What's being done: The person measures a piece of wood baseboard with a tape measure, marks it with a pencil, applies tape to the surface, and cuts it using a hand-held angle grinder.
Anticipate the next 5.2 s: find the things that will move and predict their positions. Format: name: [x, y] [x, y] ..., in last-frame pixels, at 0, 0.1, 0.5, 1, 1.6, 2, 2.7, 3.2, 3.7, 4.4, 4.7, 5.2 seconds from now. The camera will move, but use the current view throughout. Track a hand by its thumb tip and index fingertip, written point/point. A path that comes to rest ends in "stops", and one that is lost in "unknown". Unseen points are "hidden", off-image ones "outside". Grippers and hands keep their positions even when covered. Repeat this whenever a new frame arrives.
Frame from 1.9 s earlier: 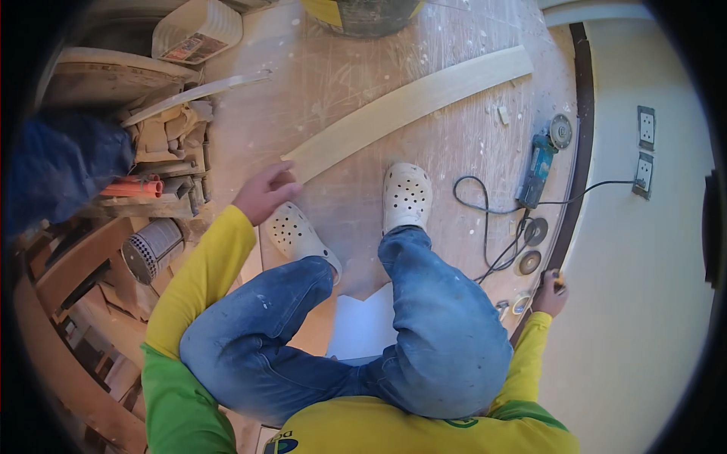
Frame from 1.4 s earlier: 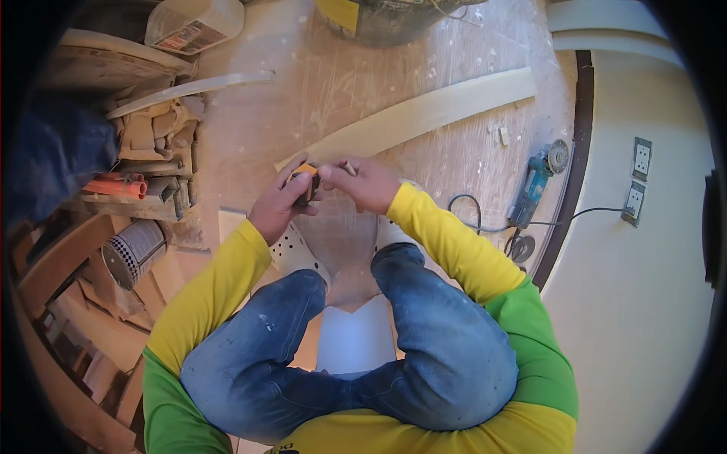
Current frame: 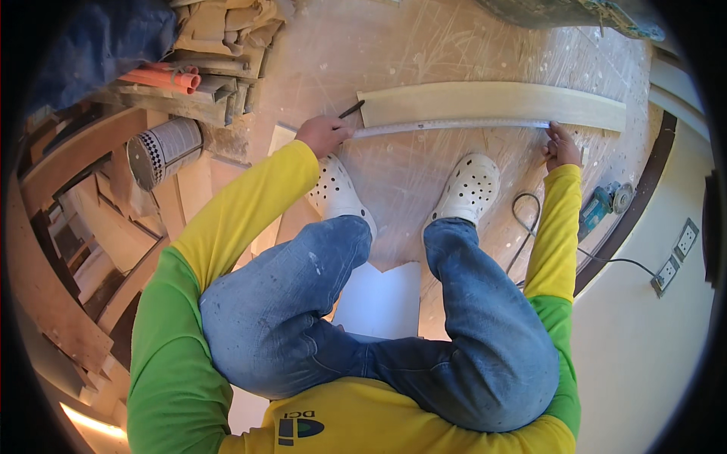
orange and black tape measure: [338, 134] [344, 136] [346, 135] [350, 132] [351, 129] [349, 128] [347, 129] [348, 127] [347, 127] [344, 103] stops
yellow pencil: [546, 152] [540, 152] [547, 153] [544, 157] [545, 159] [547, 164] [576, 148] [566, 134] [567, 134] [582, 149] stops
left hand: [350, 133]/[346, 131] [354, 134]/[350, 131] [354, 133]/[357, 130] [361, 131]/[359, 127] [361, 127]/[361, 124] [357, 128]/[357, 124] [350, 128]/[350, 129] [350, 127]/[351, 126] [350, 129]/[350, 128] [351, 104]/[351, 107] [350, 104]/[350, 103] [355, 104]/[354, 101]
right hand: [555, 121]/[552, 125] [547, 117]/[545, 121] [554, 117]/[552, 121] [554, 116]/[552, 119] [552, 116]/[551, 118] [560, 120]/[557, 124] [583, 150]/[577, 146] [568, 135]/[566, 133] [569, 135]/[566, 133] [588, 149]/[583, 146] [586, 146]/[581, 144] [585, 142]/[580, 139]

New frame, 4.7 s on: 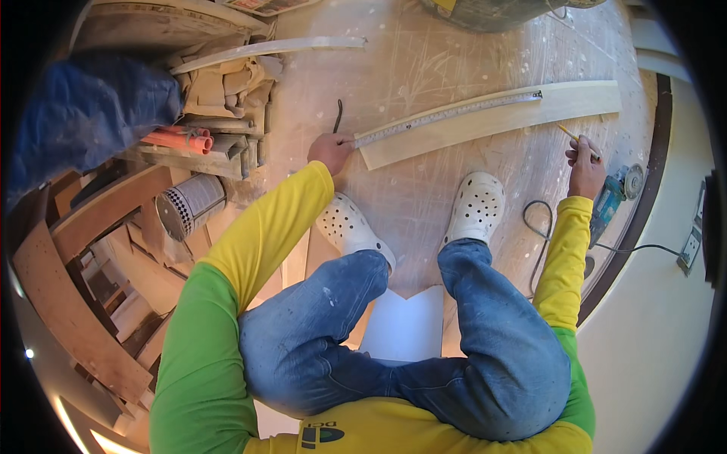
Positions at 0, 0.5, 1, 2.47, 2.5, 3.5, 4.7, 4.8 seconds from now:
pale wooden baseboard strip: [488, 120] [488, 120] [488, 120] [488, 120] [488, 120] [488, 120] [481, 82] [478, 86]
orange and black tape measure: [345, 146] [349, 145] [346, 146] [326, 171] [328, 171] [418, 220] stops
yellow pencil: [577, 141] [580, 137] [560, 105] [596, 200] [591, 206] [556, 317] [546, 329] [542, 330]
roll of masking tape: hidden hidden hidden [550, 333] [550, 333] [550, 333] [538, 321] [535, 325]
left hand: [353, 145]/[353, 144] [356, 144]/[356, 142] [349, 146]/[348, 142] [336, 162]/[336, 163] [334, 164]/[334, 165] [444, 159]/[447, 131] [368, 124]/[373, 85] [371, 129]/[372, 90]
right hand: [583, 138]/[579, 137] [582, 134]/[577, 132] [565, 103]/[561, 100] [603, 189]/[590, 183] [603, 201]/[588, 194] [559, 308]/[554, 311] [534, 322]/[534, 326] [529, 322]/[528, 329]

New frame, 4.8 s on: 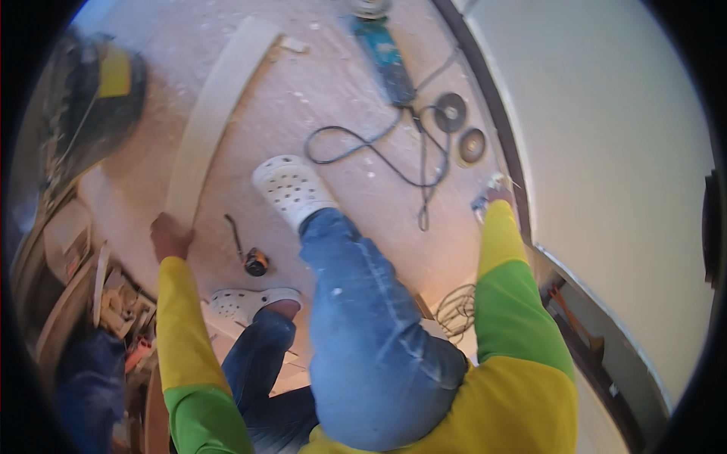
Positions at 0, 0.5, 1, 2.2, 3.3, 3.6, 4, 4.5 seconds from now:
pale wooden baseboard strip: [207, 119] [197, 153] [197, 153] [197, 153] [197, 153] [197, 153] [201, 141] [192, 140]
yellow pencil: [509, 182] [518, 152] [284, 180] [238, 142] [243, 141] [243, 139] [245, 137] [230, 139]
roll of masking tape: [498, 185] [472, 145] [254, 188] [250, 180] [264, 175] [265, 174] [268, 172] [254, 173]
left hand: [191, 234]/[166, 214] [253, 203]/[234, 195] [251, 204]/[240, 186] [186, 136]/[184, 143] [191, 134]/[188, 141] [190, 134]/[189, 131] [216, 153]/[201, 138] [213, 165]/[195, 135]
right hand: [489, 190]/[497, 193] [501, 146]/[488, 152] [268, 198]/[279, 187] [228, 157]/[238, 161] [262, 164]/[266, 164] [255, 161]/[264, 163] [255, 158]/[263, 160] [233, 155]/[240, 151]

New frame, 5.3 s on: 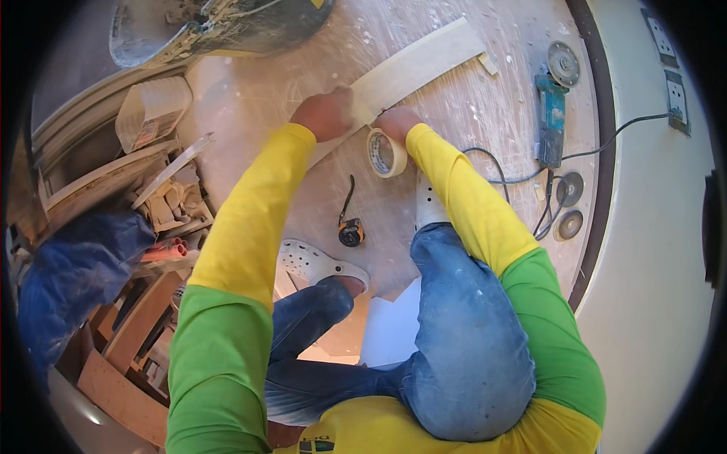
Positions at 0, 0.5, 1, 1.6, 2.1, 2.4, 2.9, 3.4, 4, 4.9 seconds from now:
yellow pencil: [382, 113] [381, 121] [434, 114] [516, 109] [472, 96] [397, 81] [376, 72] [372, 75] [371, 75] [392, 98]
roll of masking tape: [385, 153] [390, 162] [374, 180] [505, 96] [505, 102] stops
left hand: [348, 119]/[351, 96] [372, 119]/[350, 91] [364, 121]/[340, 91] [368, 117]/[351, 91] [370, 121]/[355, 89] [367, 123]/[348, 84] [306, 175]/[279, 150] stops
right hand: [381, 138]/[382, 135] [387, 149]/[386, 141] [369, 166]/[370, 167] [508, 94]/[523, 85] [504, 68]/[475, 87] [391, 69]/[388, 79] [358, 82]/[361, 78] [360, 81]/[362, 78] [359, 81]/[361, 79] [380, 107]/[384, 106]

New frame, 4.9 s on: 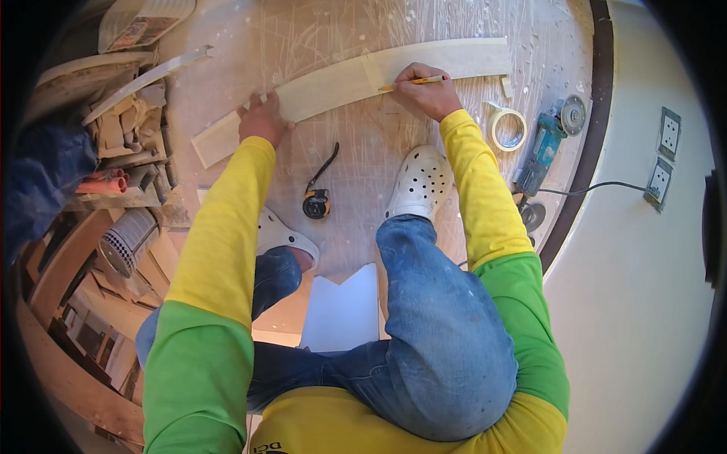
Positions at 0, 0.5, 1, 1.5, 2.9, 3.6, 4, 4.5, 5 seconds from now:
pale wooden baseboard strip: [349, 81] [349, 81] [349, 81] [349, 81] [423, 77] [494, 82] stops
yellow pencil: [413, 82] [418, 83] [454, 157] [526, 249] [462, 264] [438, 188] stops
thin metal straightedge: hidden hidden hidden hidden [462, 226] [423, 83] [424, 80] stops
left hand: [288, 126]/[271, 91] [287, 125]/[272, 88] [288, 126]/[274, 88] [276, 124]/[261, 88] [344, 110]/[343, 71] [429, 109]/[424, 66] [429, 105]/[422, 62] unknown
right hand: [399, 86]/[401, 86] [404, 85]/[407, 87] [481, 151]/[455, 153] [524, 235]/[522, 235] [458, 258]/[464, 250] [436, 190]/[444, 177] stops

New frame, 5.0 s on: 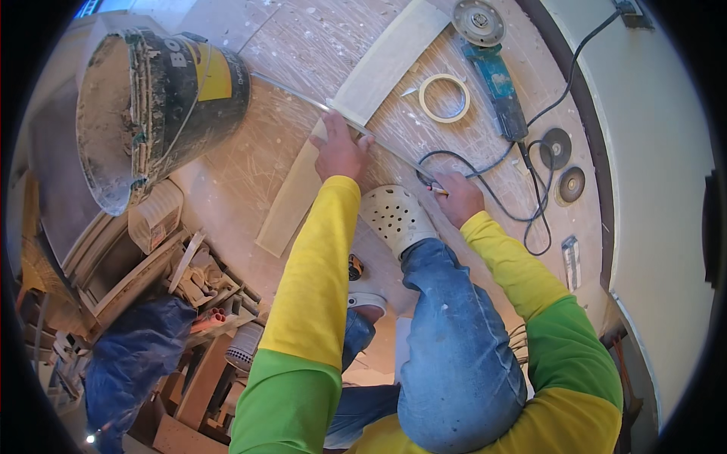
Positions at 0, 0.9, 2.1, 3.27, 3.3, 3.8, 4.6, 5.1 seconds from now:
yellow pencil: [438, 191] [438, 194] [403, 121] [355, 103] [354, 103] [427, 138] [587, 244] [607, 185]
thin metal straightedge: [346, 120] [348, 121] [347, 119] hidden hidden [349, 117] [595, 167] [599, 135]
right hand: [439, 193]/[435, 175] [436, 197]/[435, 177] [393, 118]/[389, 121] [354, 107]/[351, 102] [354, 106]/[351, 102] [408, 145]/[419, 145] [580, 242]/[585, 243] [606, 188]/[607, 183]

